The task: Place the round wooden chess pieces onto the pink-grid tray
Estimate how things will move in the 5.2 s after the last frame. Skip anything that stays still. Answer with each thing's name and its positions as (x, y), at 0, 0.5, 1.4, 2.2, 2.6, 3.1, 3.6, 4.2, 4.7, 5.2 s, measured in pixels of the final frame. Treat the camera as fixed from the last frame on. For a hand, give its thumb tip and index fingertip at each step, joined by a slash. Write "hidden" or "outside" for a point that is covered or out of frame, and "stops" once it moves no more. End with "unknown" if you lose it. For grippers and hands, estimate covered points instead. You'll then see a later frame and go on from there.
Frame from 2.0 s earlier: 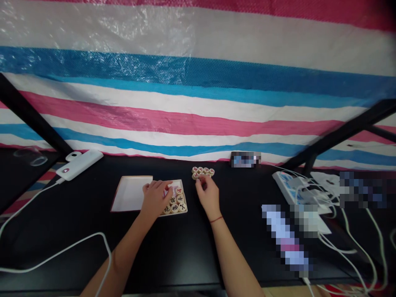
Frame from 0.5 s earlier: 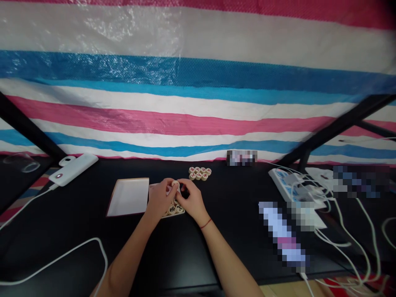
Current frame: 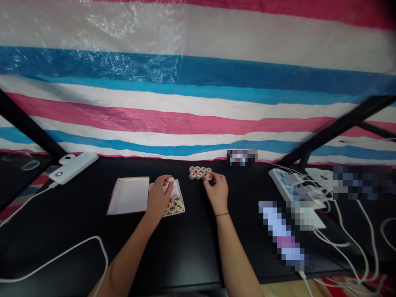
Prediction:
round wooden chess piece, red character: (170, 180) (169, 181) (200, 176) (211, 178) stops
round wooden chess piece, black character: hidden hidden hidden hidden hidden (155, 204) (156, 202) (158, 200) (172, 185) (190, 185)
round wooden chess piece, black character: hidden hidden hidden hidden hidden hidden hidden hidden (169, 184) (162, 178)
left hand: (171, 181)/(171, 178) (169, 184)/(173, 176) (179, 189)/(181, 178) (177, 189)/(182, 182) (177, 190)/(183, 183) (156, 187)/(158, 190) (159, 194)/(158, 196) (160, 201)/(163, 199) (172, 186)/(173, 181) (166, 179)/(163, 176)
right hand: (207, 179)/(207, 174) (211, 181)/(211, 180) (203, 179)/(202, 174) (211, 181)/(211, 178) (211, 180)/(211, 177) (178, 187)/(176, 194) (182, 184)/(181, 195) (183, 183)/(181, 194) (176, 192)/(175, 182) (190, 189)/(188, 185)

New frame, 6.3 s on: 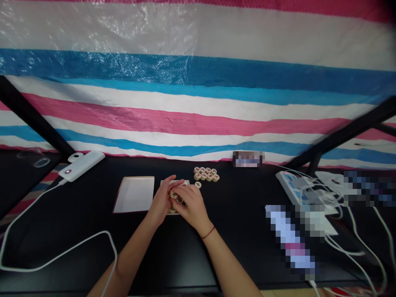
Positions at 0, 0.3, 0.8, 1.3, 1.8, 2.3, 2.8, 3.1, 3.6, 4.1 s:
round wooden chess piece, black character: (173, 194) (203, 183) (199, 183) stops
round wooden chess piece, black character: (171, 199) (171, 199) (171, 199) (171, 199) (171, 199) (172, 199) (179, 189) (195, 184) (205, 187) (205, 183)
round wooden chess piece, black character: hidden hidden hidden hidden hidden hidden (176, 191) (176, 186) (169, 181) (174, 183)
left hand: (170, 177)/(175, 177) (167, 177)/(172, 178) (167, 178)/(170, 180) (166, 178)/(170, 180) (169, 185)/(172, 186) (174, 199)/(171, 201) (178, 189)/(178, 187) (179, 189)/(177, 186) (173, 185)/(170, 176) (176, 188)/(174, 178)
right hand: (174, 196)/(172, 191) (202, 182)/(203, 182) (197, 186)/(199, 183) (198, 185)/(199, 182) (196, 184)/(193, 180) (187, 186)/(183, 193) (181, 196)/(180, 188) (194, 188)/(194, 182) (206, 189)/(206, 184) (205, 183)/(204, 182)

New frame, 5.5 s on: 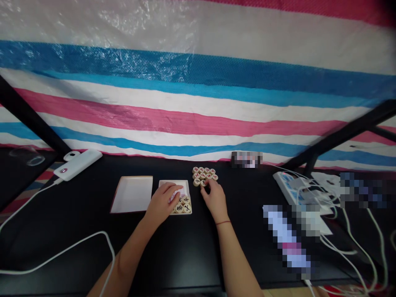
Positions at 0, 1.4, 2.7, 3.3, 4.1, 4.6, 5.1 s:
round wooden chess piece, black character: hidden (179, 194) hidden hidden hidden (210, 183) hidden
round wooden chess piece, black character: hidden hidden (176, 188) (214, 182) (210, 182) stops
left hand: (178, 192)/(183, 188) (179, 191)/(178, 188) (178, 191)/(179, 182) (178, 194)/(181, 177) (179, 195)/(184, 191) (183, 196)/(183, 196) (186, 198)/(185, 198)
right hand: (204, 187)/(203, 186) (188, 191)/(184, 187) (198, 185)/(197, 183) (212, 183)/(213, 179) (209, 186)/(210, 184) (191, 191)/(185, 190) (192, 191)/(185, 188)

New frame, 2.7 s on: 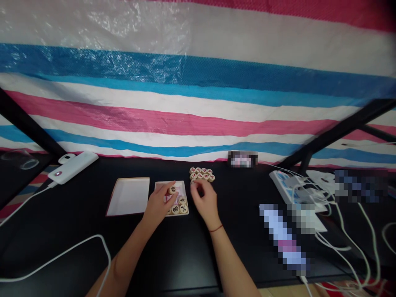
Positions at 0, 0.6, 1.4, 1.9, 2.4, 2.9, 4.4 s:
round wooden chess piece, black character: (173, 189) (211, 182) (207, 182) stops
round wooden chess piece, black character: (183, 200) (183, 200) (183, 200) (182, 198) (182, 197) (201, 184) (213, 185)
round wooden chess piece, black character: hidden hidden hidden hidden hidden (174, 188) (217, 185)
left hand: (174, 193)/(176, 183) (175, 195)/(177, 178) (176, 196)/(181, 191) (180, 197)/(180, 197) (183, 199)/(182, 199) (177, 191)/(176, 187) (181, 199)/(185, 190)
right hand: (194, 186)/(193, 183) (208, 183)/(209, 179) (206, 186)/(207, 184) (187, 192)/(182, 190) (189, 191)/(182, 189) (200, 187)/(200, 180) (216, 185)/(219, 183)

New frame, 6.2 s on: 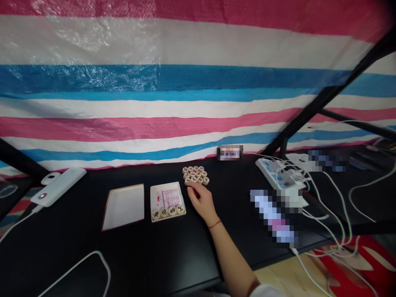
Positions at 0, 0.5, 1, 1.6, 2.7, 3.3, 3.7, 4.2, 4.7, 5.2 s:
round wooden chess piece, black character: (157, 215) (157, 215) (158, 214) (182, 190) (188, 189) (188, 189) hidden hidden hidden hidden
round wooden chess piece, black character: hidden hidden hidden (175, 190) (177, 197) (190, 188) stops
round wooden chess piece, black character: (165, 213) (165, 213) (165, 213) (165, 213) (165, 213) (165, 213) (165, 213) (165, 213) (165, 212) (170, 201)
right hand: (191, 188)/(185, 185) (178, 191)/(180, 202) (178, 191)/(179, 202) (182, 194)/(179, 187) (177, 201)/(177, 197) (192, 191)/(190, 187) (190, 192)/(189, 190) (179, 196)/(175, 199) (178, 195)/(177, 201) (172, 205)/(169, 200)

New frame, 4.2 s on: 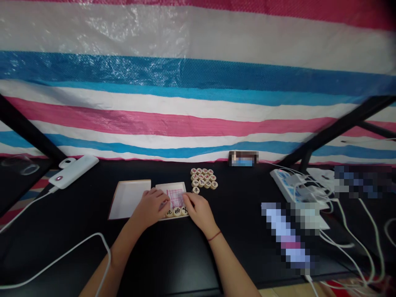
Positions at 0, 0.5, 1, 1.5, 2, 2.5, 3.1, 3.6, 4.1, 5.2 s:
round wooden chess piece, black character: (170, 213) (169, 211) (176, 200) (205, 189) (203, 191) (203, 191) hidden hidden hidden hidden
round wooden chess piece, black character: hidden hidden (172, 201) (164, 191) (180, 199) (209, 188) (203, 190) (203, 189) (203, 190) hidden
round wooden chess piece, black character: (178, 211) (178, 211) (178, 211) (178, 211) (178, 211) (178, 211) (178, 211) (178, 211) hidden (206, 188)
left hand: (168, 202)/(169, 204) (169, 211)/(170, 213) (176, 200)/(175, 199) (171, 195)/(168, 188) (179, 203)/(183, 194) (180, 203)/(183, 196) (176, 202)/(180, 202) (176, 203)/(180, 204) (178, 205)/(180, 204) (174, 198)/(175, 195)
right hand: (185, 197)/(181, 199) (184, 195)/(182, 201) (177, 205)/(176, 200) (205, 191)/(205, 189) (184, 202)/(184, 196) (208, 190)/(209, 184) (204, 193)/(203, 186) (204, 194)/(203, 191) (187, 197)/(182, 200) (204, 192)/(203, 185)

